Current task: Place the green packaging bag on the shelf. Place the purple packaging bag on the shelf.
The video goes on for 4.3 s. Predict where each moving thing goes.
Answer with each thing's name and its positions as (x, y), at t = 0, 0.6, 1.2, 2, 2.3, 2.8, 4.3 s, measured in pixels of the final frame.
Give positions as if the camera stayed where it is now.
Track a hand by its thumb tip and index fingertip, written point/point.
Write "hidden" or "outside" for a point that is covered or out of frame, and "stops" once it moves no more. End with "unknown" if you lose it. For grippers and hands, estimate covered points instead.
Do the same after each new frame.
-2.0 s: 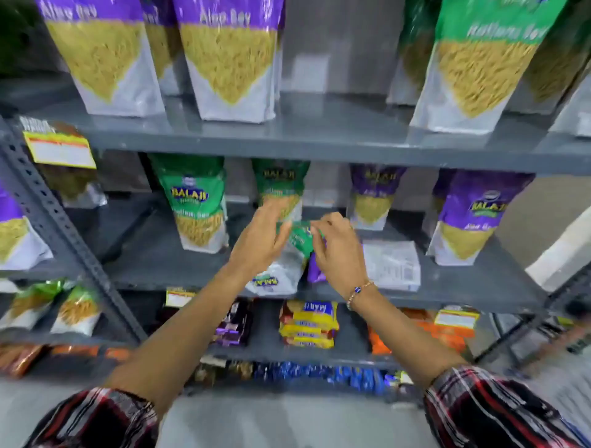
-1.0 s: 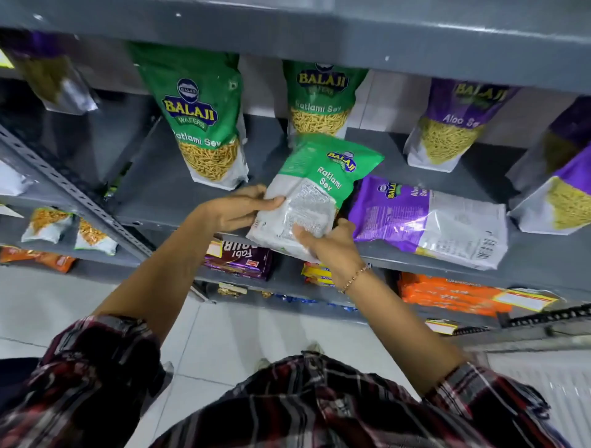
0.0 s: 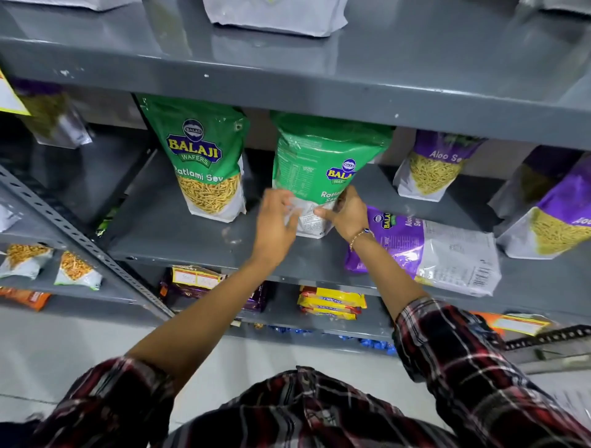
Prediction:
purple Balaji Aloo Sev bag: (425, 250) (425, 250) (425, 250) (425, 250) (408, 247) (412, 229) (461, 198)
left hand: (296, 210)/(289, 197) (316, 218)/(292, 195) (284, 178)/(292, 175) (408, 292)/(410, 293) (439, 278)/(434, 289) (428, 265)/(434, 261) (456, 235)/(426, 213)
right hand: (313, 214)/(334, 195) (321, 241)/(306, 226) (321, 206)/(341, 181) (442, 225)/(441, 216) (455, 224)/(467, 242) (474, 251)/(462, 239) (465, 254)/(465, 247)

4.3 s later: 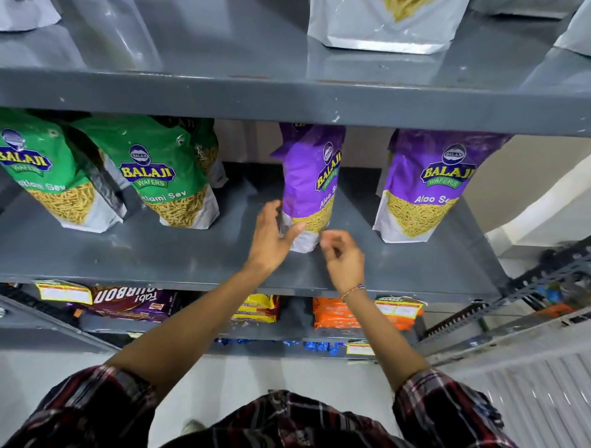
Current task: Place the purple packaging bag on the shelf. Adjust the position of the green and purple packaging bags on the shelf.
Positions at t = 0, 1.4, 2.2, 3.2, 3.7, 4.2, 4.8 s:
purple Balaji Aloo Sev bag: (309, 188) (310, 222) (306, 225) stops
purple Balaji Aloo Sev bag: (432, 185) (432, 185) (422, 180) (421, 214) (429, 217) (454, 257) (454, 257)
left hand: (306, 224)/(285, 206) (296, 280)/(279, 241) (412, 242)/(373, 205) (412, 264)/(393, 249) (417, 272)/(400, 255) (253, 289)/(251, 290) (162, 225)/(149, 194)
right hand: (323, 243)/(323, 236) (312, 287)/(333, 256) (434, 241)/(452, 222) (456, 278)/(466, 251) (462, 288)/(473, 259) (270, 311)/(272, 310) (187, 225)/(213, 199)

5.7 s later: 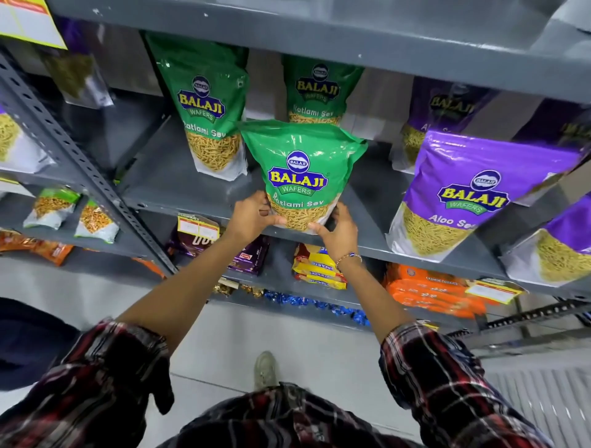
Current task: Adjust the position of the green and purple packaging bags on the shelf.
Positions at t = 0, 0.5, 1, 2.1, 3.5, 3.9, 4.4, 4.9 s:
green Balaji Ratlami Sev bag: (205, 109) (205, 109) (213, 110) (194, 139) (177, 136) stops
left hand: (287, 222)/(273, 202) (253, 210)/(239, 191) (203, 159)/(191, 135) (175, 191)/(165, 165) (170, 192)/(146, 166) (275, 236)/(260, 189) (290, 225)/(279, 202) (288, 231)/(268, 194)
right hand: (308, 224)/(328, 205) (306, 228)/(312, 226) (211, 160)/(236, 144) (180, 189)/(217, 171) (159, 87)/(186, 73) (263, 125)/(286, 108) (293, 112)/(304, 109) (320, 132)/(336, 118)

